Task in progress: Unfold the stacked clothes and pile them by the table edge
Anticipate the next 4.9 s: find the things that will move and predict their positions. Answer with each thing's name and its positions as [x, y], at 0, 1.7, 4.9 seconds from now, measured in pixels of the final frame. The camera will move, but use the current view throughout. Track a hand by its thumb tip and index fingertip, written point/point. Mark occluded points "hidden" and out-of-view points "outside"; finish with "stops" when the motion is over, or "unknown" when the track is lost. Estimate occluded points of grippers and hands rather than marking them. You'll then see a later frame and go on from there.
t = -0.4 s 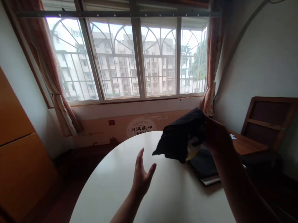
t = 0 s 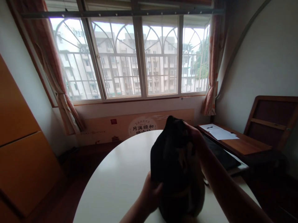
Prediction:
black T-shirt with yellow and white print: [177, 168] [159, 170] [166, 180]
left hand: [168, 176]/[169, 172] [129, 150]/[128, 146] [152, 209]/[152, 200]
right hand: [178, 126]/[177, 127] [183, 125]/[182, 120] [171, 134]/[172, 126]

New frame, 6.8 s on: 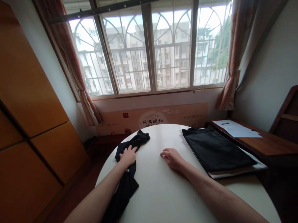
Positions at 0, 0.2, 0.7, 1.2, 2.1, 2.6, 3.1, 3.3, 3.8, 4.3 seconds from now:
black T-shirt with yellow and white print: [127, 172] [122, 169] [121, 161] [111, 168] [124, 148] [120, 149] [114, 163] stops
black Nike T-shirt: [216, 150] [216, 150] [216, 150] [216, 150] [216, 150] [216, 150] [216, 150] [221, 148] [208, 143] [154, 177]
left hand: [133, 154]/[137, 147] [127, 152]/[130, 144] [133, 177]/[129, 164] [104, 194]/[108, 192] [135, 136]/[134, 136] [139, 140]/[137, 138] [163, 161]/[159, 153] [162, 161]/[159, 153] [163, 160]/[161, 152] [156, 150]/[163, 149]

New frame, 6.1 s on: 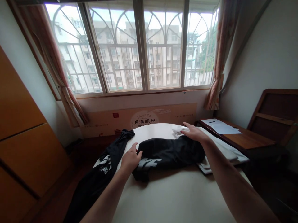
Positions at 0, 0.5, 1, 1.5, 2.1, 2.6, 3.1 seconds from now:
black Nike T-shirt: [168, 154] [165, 167] [173, 172] [164, 171] [167, 173] [170, 176] [166, 172]
left hand: [140, 152]/[138, 145] [143, 182]/[143, 185] [153, 160]/[154, 152] [127, 153]/[130, 156] [146, 156]/[147, 152] [147, 154]/[152, 150] [155, 155]/[153, 142]
right hand: [182, 132]/[184, 124] [191, 143]/[188, 143] [193, 134]/[186, 129] [189, 149]/[182, 143] [185, 144]/[180, 141] [168, 160]/[163, 155] [166, 145]/[166, 144]

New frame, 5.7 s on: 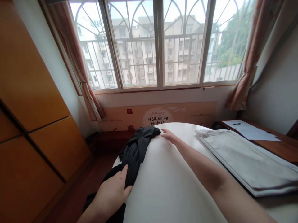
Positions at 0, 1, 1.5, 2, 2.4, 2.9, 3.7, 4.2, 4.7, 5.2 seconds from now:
black Nike T-shirt: [133, 158] [130, 162] [139, 143] [137, 148] [136, 152] [135, 151] [128, 176] [118, 172] [121, 171] [123, 170]
left hand: [127, 186]/[127, 166] [130, 154]/[129, 154] [154, 134]/[155, 133] unknown

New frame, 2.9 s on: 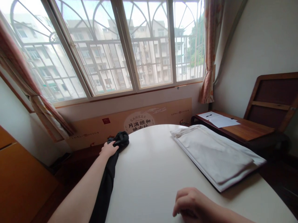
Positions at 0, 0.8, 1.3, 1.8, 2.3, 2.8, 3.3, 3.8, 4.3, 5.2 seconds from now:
black Nike T-shirt: [108, 173] outside outside [72, 219] [77, 215] [79, 215] [87, 215] [86, 204] stops
white T-shirt: [215, 154] [215, 154] [215, 154] [215, 154] [215, 154] [215, 154] [215, 154] [215, 154] [218, 148] [222, 152]
left hand: [118, 146]/[114, 141] outside outside unknown
right hand: [188, 219]/[174, 222] [188, 210]/[178, 217] [189, 206]/[180, 211] [188, 203]/[179, 209] [187, 204]/[179, 210] [187, 204]/[179, 211] [187, 204]/[179, 210] [180, 157]/[173, 155] [182, 143]/[183, 142] [191, 136]/[190, 136]

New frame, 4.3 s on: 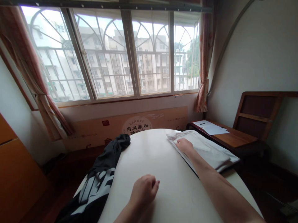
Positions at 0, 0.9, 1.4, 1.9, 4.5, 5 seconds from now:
white T-shirt: [205, 149] [208, 152] [196, 149] [160, 197] [167, 217] outside
right hand: [176, 144]/[177, 144] [184, 138]/[183, 139] [183, 125]/[183, 126] [182, 177]/[172, 177] unknown

